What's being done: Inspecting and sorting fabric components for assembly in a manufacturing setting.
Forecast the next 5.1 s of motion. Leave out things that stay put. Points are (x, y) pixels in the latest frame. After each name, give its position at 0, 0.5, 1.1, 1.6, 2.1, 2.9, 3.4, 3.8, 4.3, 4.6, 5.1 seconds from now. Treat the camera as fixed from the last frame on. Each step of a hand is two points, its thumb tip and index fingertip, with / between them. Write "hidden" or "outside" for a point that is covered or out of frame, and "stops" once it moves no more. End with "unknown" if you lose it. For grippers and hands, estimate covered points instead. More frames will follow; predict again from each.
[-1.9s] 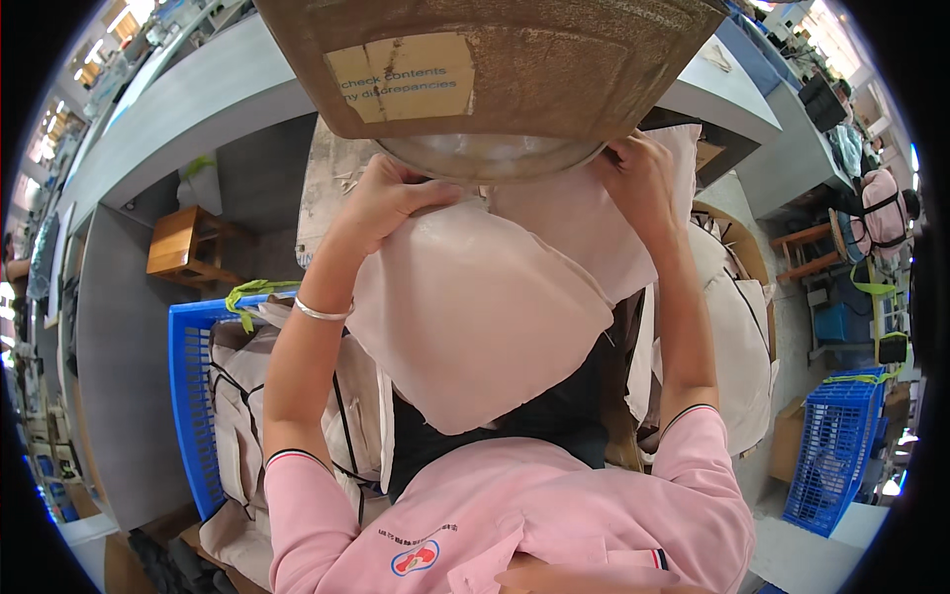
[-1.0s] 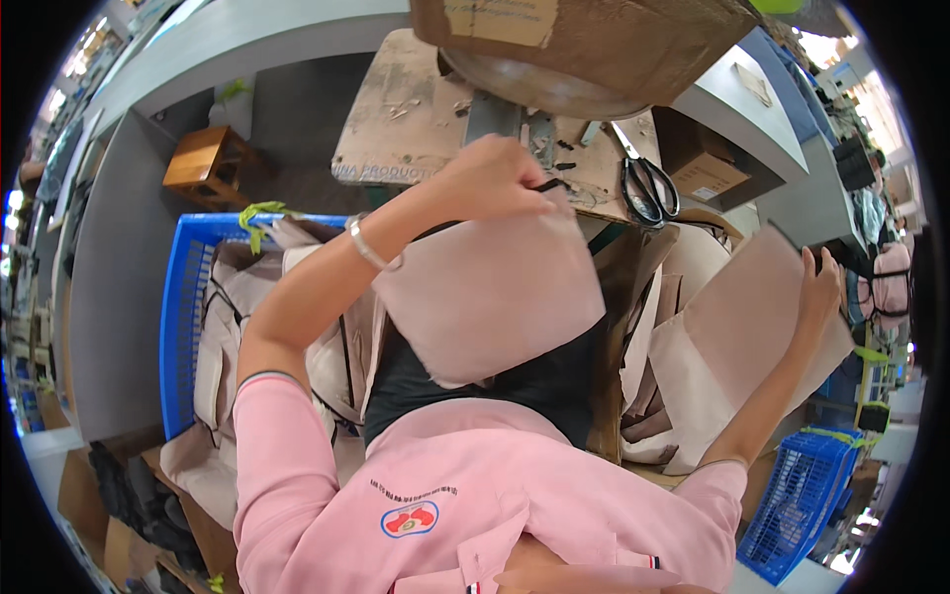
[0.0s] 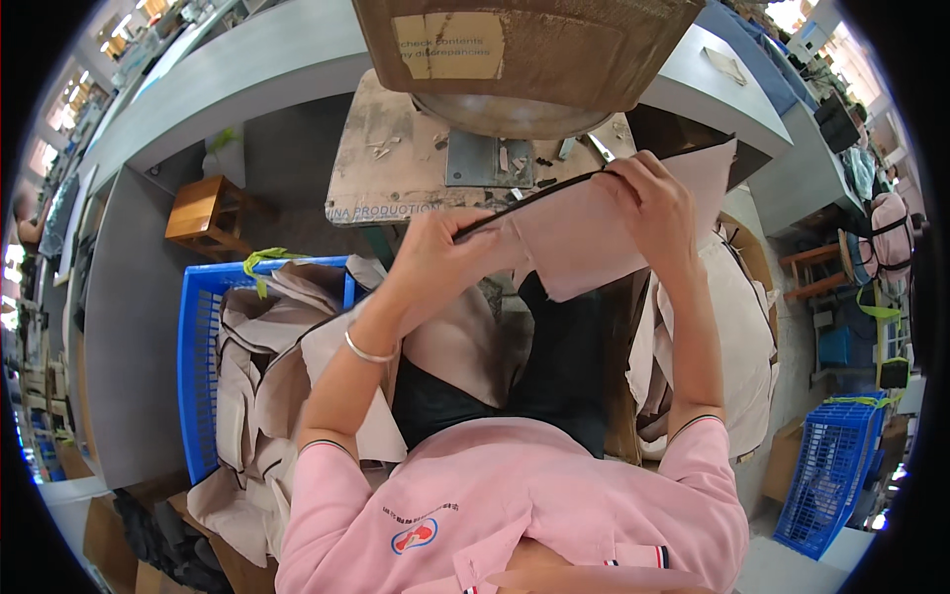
beige fabric panel with black zipper edge: (609, 226) (598, 205) (596, 193) (732, 257) (718, 332) (718, 332) (718, 332) (718, 332) hidden hidden hidden
beige fabric panel with black zipper edge: (445, 290) (446, 238) (453, 232) (458, 279) (569, 297) (587, 197) (598, 178) (637, 182) (691, 349) stops
beige fabric panel with black zipper edge: (356, 394) (356, 394) (356, 394) (356, 394) (356, 394) (474, 308) (488, 264) (454, 267) (507, 319) (598, 312) (602, 242)
beige fabric panel with black zipper edge: hidden hidden hidden hidden hidden hidden hidden hidden hidden (458, 354) (447, 279)
left hand: (494, 241)/(494, 222) (482, 171)/(495, 153) (472, 151)/(480, 137) (503, 212)/(502, 201) (636, 250)/(623, 239) (485, 185)/(485, 173) (489, 162)/(487, 135) (467, 174)/(458, 180) (575, 225)/(538, 216) (616, 253)/(605, 232) (500, 223)/(498, 217)
right hand: (608, 180)/(611, 172) (599, 141)/(599, 130) (611, 133)/(608, 115) (795, 195)/(803, 200) (527, 299)/(521, 277) (604, 156)/(605, 144) (600, 141)/(600, 127) (702, 159)/(705, 150) (713, 251)/(712, 230) (519, 289)/(516, 271) (604, 186)/(604, 167)

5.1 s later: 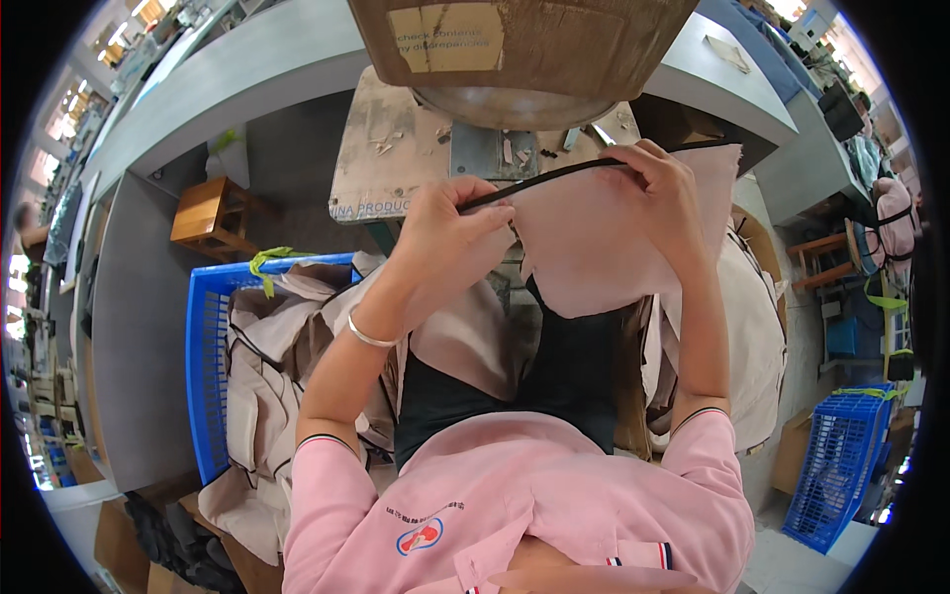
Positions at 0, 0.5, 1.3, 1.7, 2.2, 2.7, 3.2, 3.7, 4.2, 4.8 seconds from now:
beige fabric panel with black zipper edge: (609, 235) (606, 206) (656, 200) (745, 305) (735, 332) (735, 332) (735, 332) (735, 332) hidden hidden
beige fabric panel with black zipper edge: (453, 275) (459, 266) (446, 270) (461, 299) (535, 312) (624, 224) (599, 209) (625, 198) (745, 300) (731, 323)
beige fabric panel with black zipper edge: hidden hidden (371, 389) (371, 389) (371, 389) (498, 328) (455, 295) (443, 276) (486, 297) (525, 313)
beige fabric panel with black zipper edge: hidden hidden hidden hidden hidden hidden hidden hidden (351, 348) (332, 346)
left hand: (506, 217)/(503, 210) (499, 166)/(497, 156) (479, 177)/(471, 180) (538, 209)/(510, 204) (574, 252)/(564, 233) (502, 199)/(495, 193) (477, 157)/(477, 146) (443, 137)/(446, 136) (524, 200)/(485, 208) (438, 285)/(435, 267)
right hand: (610, 177)/(609, 157) (604, 144)/(607, 130) (717, 159)/(720, 149) (797, 219)/(805, 208) (516, 264)/(509, 250) (654, 165)/(657, 154) (609, 137)/(612, 128) (663, 132)/(665, 123) (772, 199)/(782, 186) (518, 275)/(515, 258)

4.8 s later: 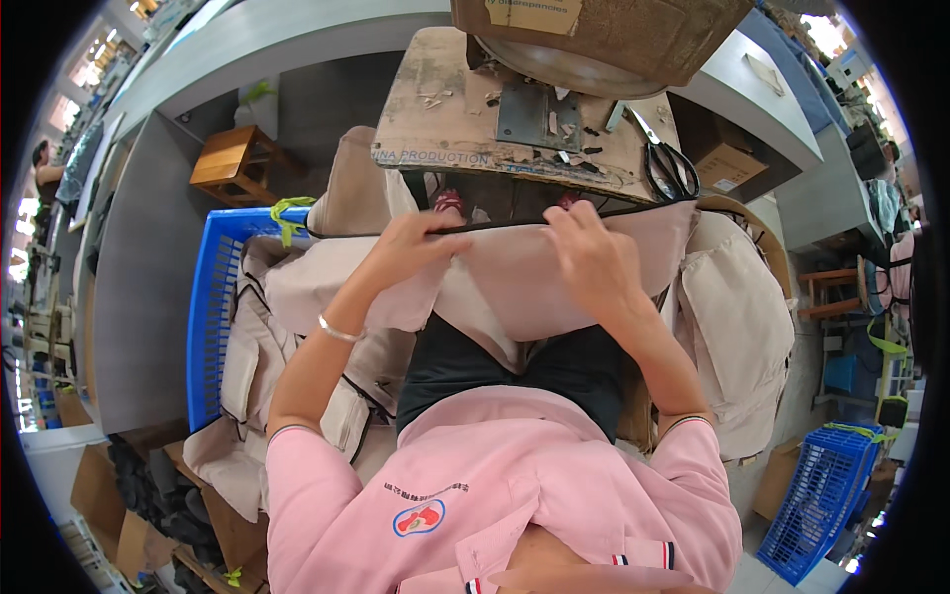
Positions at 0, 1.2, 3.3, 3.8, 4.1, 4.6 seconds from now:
beige fabric panel with black zipper edge: (557, 275) (632, 191) (743, 311) stops
beige fabric panel with black zipper edge: (356, 285) (497, 204) (589, 326) (609, 212) stops
beige fabric panel with black zipper edge: hidden hidden (419, 320) (493, 183) stops
left hand: (473, 238)/(469, 222) (543, 107)/(540, 92) (566, 285)/(578, 270) (542, 127)/(547, 138) (531, 111)/(537, 115) (530, 104)/(532, 98)
right hand: (552, 238)/(551, 222) (659, 117)/(658, 108) (604, 303)/(606, 275) (597, 135)/(596, 130) (592, 122)/(589, 111) (598, 116)/(594, 102)

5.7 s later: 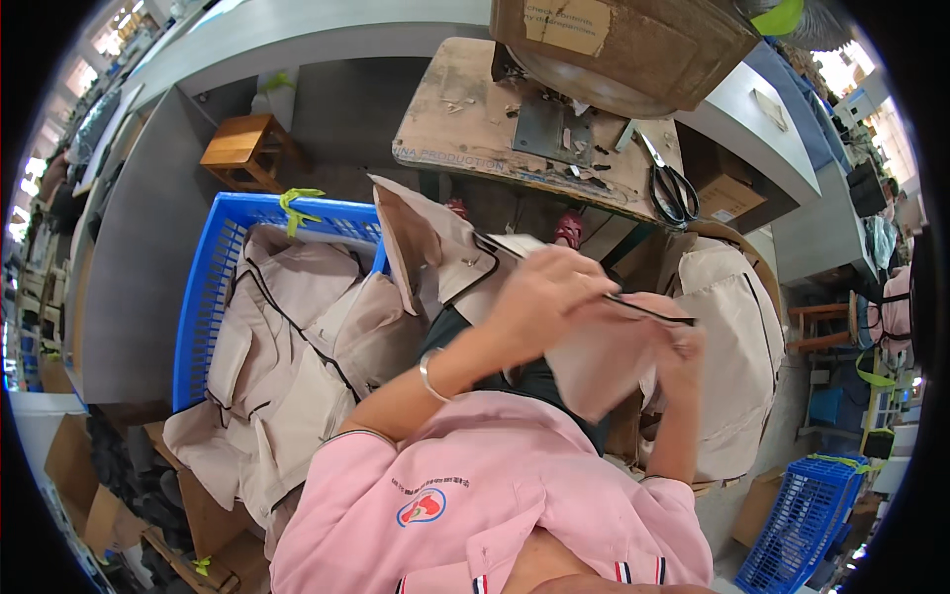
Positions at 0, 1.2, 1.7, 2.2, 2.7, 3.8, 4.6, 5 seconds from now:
beige fabric panel with black zipper edge: (606, 353) (625, 318) (626, 223) (619, 220) (619, 211) (744, 309) (754, 301) (752, 301)
beige fabric panel with black zipper edge: (482, 282) (487, 316) (506, 240) (501, 233) (476, 226) (506, 341) (506, 346) (523, 328)
left hand: (591, 305)/(600, 290) (561, 260)/(559, 272) (542, 138)/(550, 135) (540, 128)/(546, 119) (501, 174)/(505, 172) (526, 304)/(532, 299) (525, 309)/(528, 303) (551, 300)/(548, 294)
right hand: (644, 329)/(640, 317) (620, 261)/(624, 254) (595, 146)/(592, 137) (602, 146)/(599, 129) (610, 206)/(614, 195) (696, 344)/(732, 332) (747, 300)/(753, 309) (757, 321)/(765, 325)

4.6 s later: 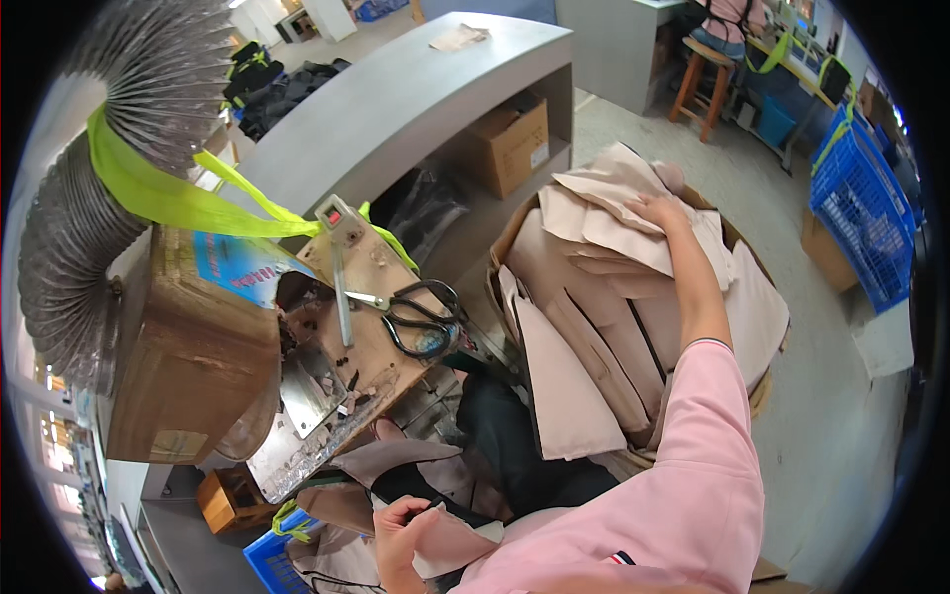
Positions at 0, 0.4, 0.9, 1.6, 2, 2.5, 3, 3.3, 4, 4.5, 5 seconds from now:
beige fabric panel with black zipper edge: (631, 196) (630, 200) (628, 218) stops
beige fabric panel with black zipper edge: (453, 542) (429, 546) outside (529, 556) (584, 572) outside (293, 567) (302, 488) (293, 483) (323, 537) outside
beige fabric panel with black zipper edge: hidden hidden hidden (410, 505) (410, 505) (441, 518) (418, 486) (418, 485) (401, 491) (401, 497) (489, 442)
left hand: (435, 513)/(433, 507) (440, 495)/(435, 491) (468, 487)/(462, 478) (519, 517)/(522, 505) (557, 553)/(559, 543) (470, 588)/(468, 577) (326, 454)/(330, 447) (314, 412)/(317, 402) (289, 405)/(285, 390) (341, 444)/(333, 434) (380, 507)/(373, 488)
right hand: (624, 205)/(640, 196) (653, 208)/(663, 196) (513, 498)/(491, 479) (640, 329)/(635, 288) (691, 290)/(693, 223) (479, 573)/(461, 559) (337, 426)/(337, 415) (326, 380)/(322, 370) (316, 355)/(302, 340) (386, 470)/(407, 445) (533, 434)/(568, 429)

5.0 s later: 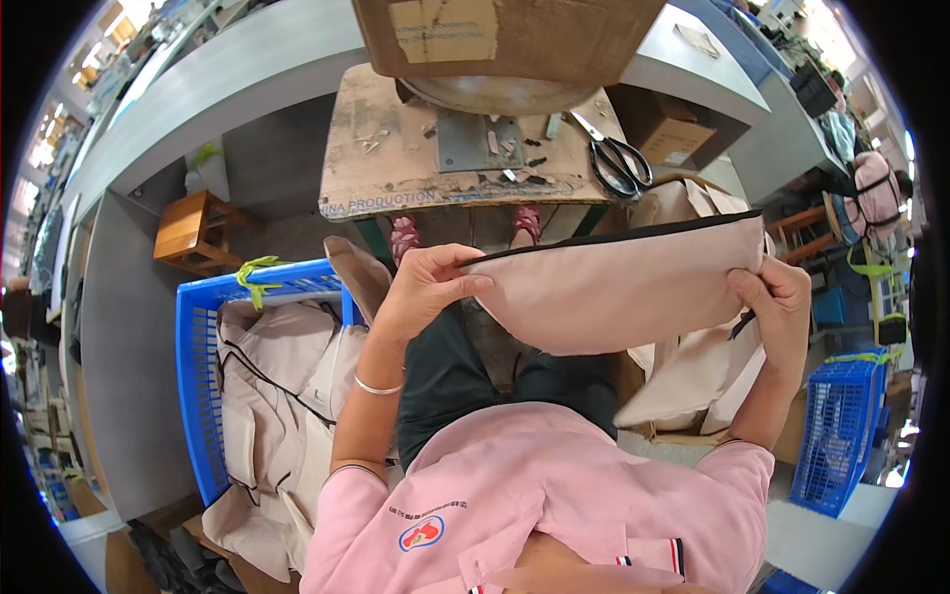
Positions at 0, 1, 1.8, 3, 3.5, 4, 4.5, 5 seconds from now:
beige fabric panel with black zipper edge: (698, 371) (759, 429) (703, 382) (673, 327) stops
beige fabric panel with black zipper edge: (623, 285) (717, 363) (689, 331) (640, 319) stops
chain of beige panels joined by zipper tape: (275, 401) (275, 401) (275, 401) (317, 376) (266, 400) (242, 441) (281, 450) (279, 437)
left hand: (490, 280)/(490, 258) (611, 324)/(611, 329) (537, 375)/(539, 363) (250, 400)/(237, 378) (154, 466)/(147, 464) (116, 556)/(113, 560) (189, 553)/(179, 553) (226, 508)/(205, 514)
right hand: (728, 272)/(735, 289) (793, 349)/(788, 355) (734, 299)/(739, 298) (513, 347)/(500, 333) (429, 362)/(414, 350) (400, 356)/(392, 330) (366, 336)/(365, 319) (407, 292)/(400, 290)

